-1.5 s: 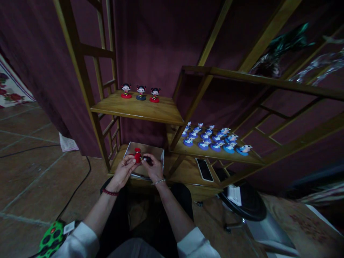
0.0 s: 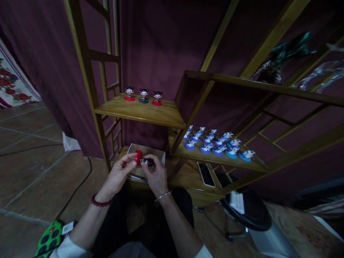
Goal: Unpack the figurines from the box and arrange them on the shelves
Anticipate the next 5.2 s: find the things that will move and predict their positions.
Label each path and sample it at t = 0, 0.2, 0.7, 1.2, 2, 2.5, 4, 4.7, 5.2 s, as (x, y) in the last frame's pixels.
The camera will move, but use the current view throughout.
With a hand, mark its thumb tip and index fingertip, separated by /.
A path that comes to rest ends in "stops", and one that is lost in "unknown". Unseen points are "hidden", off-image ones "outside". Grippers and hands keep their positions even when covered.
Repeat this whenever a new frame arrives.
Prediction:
black-haired doll figurine with red base: (144, 161) (144, 160) (145, 161) (145, 161) (146, 163) (146, 163) (146, 162) (146, 167) (147, 168)
left hand: (137, 162)/(137, 155) (138, 162)/(138, 155) (139, 162)/(139, 157) (138, 162)/(139, 158) (138, 162)/(139, 158) (140, 164)/(139, 160) (143, 163)/(142, 159) (145, 167)/(143, 165) unknown
right hand: (144, 163)/(145, 158) (144, 163)/(145, 158) (144, 162)/(145, 159) (145, 164)/(145, 159) (147, 166)/(145, 160) (146, 165)/(145, 161) (145, 165)/(145, 157) (147, 168)/(146, 161) (148, 169)/(147, 163)

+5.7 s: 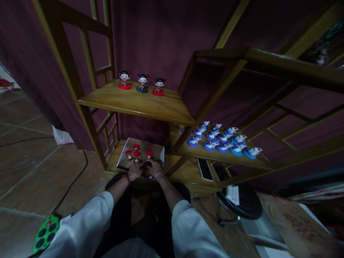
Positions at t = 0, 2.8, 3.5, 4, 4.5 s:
black-haired doll figurine with red base: (146, 166) (146, 165) (144, 162) (144, 160) (143, 156)
left hand: (141, 171)/(145, 168) (140, 169)/(144, 163) (144, 163)/(146, 159) (143, 159)/(144, 150) (142, 152)/(143, 147)

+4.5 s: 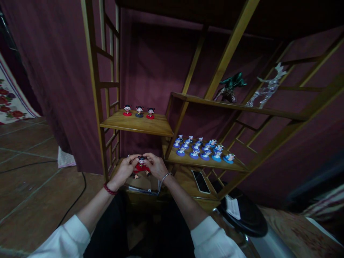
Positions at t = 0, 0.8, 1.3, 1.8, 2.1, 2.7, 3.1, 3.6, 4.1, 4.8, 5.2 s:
black-haired doll figurine with red base: (141, 163) (142, 150) (144, 141) (143, 136) (143, 134) (138, 121) (136, 114) (138, 113) (135, 113) (125, 113) (124, 114)
left hand: (140, 159)/(141, 156) (142, 146)/(142, 143) (144, 138)/(143, 135) (144, 140)/(143, 132) (142, 139)/(141, 130) (138, 128)/(136, 119) (132, 119)/(132, 113) (131, 124)/(135, 122) (132, 123)/(135, 120) (123, 126)/(125, 120) (123, 125)/(124, 119)
right hand: (145, 161)/(142, 157) (143, 155)/(142, 140) (143, 150)/(144, 128) (144, 139)/(143, 125) (143, 135)/(143, 126) (138, 122)/(137, 114) (135, 114)/(135, 108) (137, 114)/(137, 108) (134, 113)/(133, 108) (124, 113)/(124, 108) (123, 114)/(123, 109)

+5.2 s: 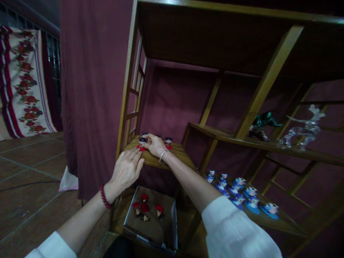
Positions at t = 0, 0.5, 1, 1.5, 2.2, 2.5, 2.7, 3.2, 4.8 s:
left hand: (143, 160)/(144, 152) (143, 160)/(144, 152) (142, 163)/(146, 155) (150, 180)/(160, 169) (151, 210)/(156, 209) (144, 226)/(149, 223) (141, 234)/(144, 232) (141, 230)/(142, 232) (140, 221)/(141, 217)
right hand: (142, 145)/(142, 139) (143, 144)/(143, 138) (151, 148)/(150, 143) (157, 162)/(152, 158) (156, 201)/(151, 199) (153, 217)/(149, 215) (152, 225)/(148, 223) (150, 223)/(147, 220) (143, 225)/(141, 223)

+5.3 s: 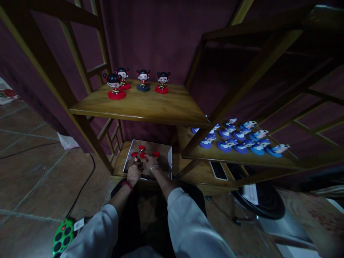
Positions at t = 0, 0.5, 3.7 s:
black-haired doll figurine with red base: (142, 158) (141, 159) (148, 165)
right hand: (146, 161)/(143, 156) (142, 162)/(139, 156) (153, 165)/(153, 164)

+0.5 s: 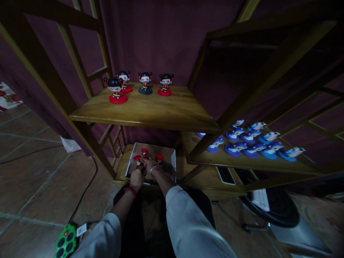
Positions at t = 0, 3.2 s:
black-haired doll figurine with red base: (144, 163) (151, 169)
right hand: (145, 166)/(141, 159) (157, 169)/(156, 168)

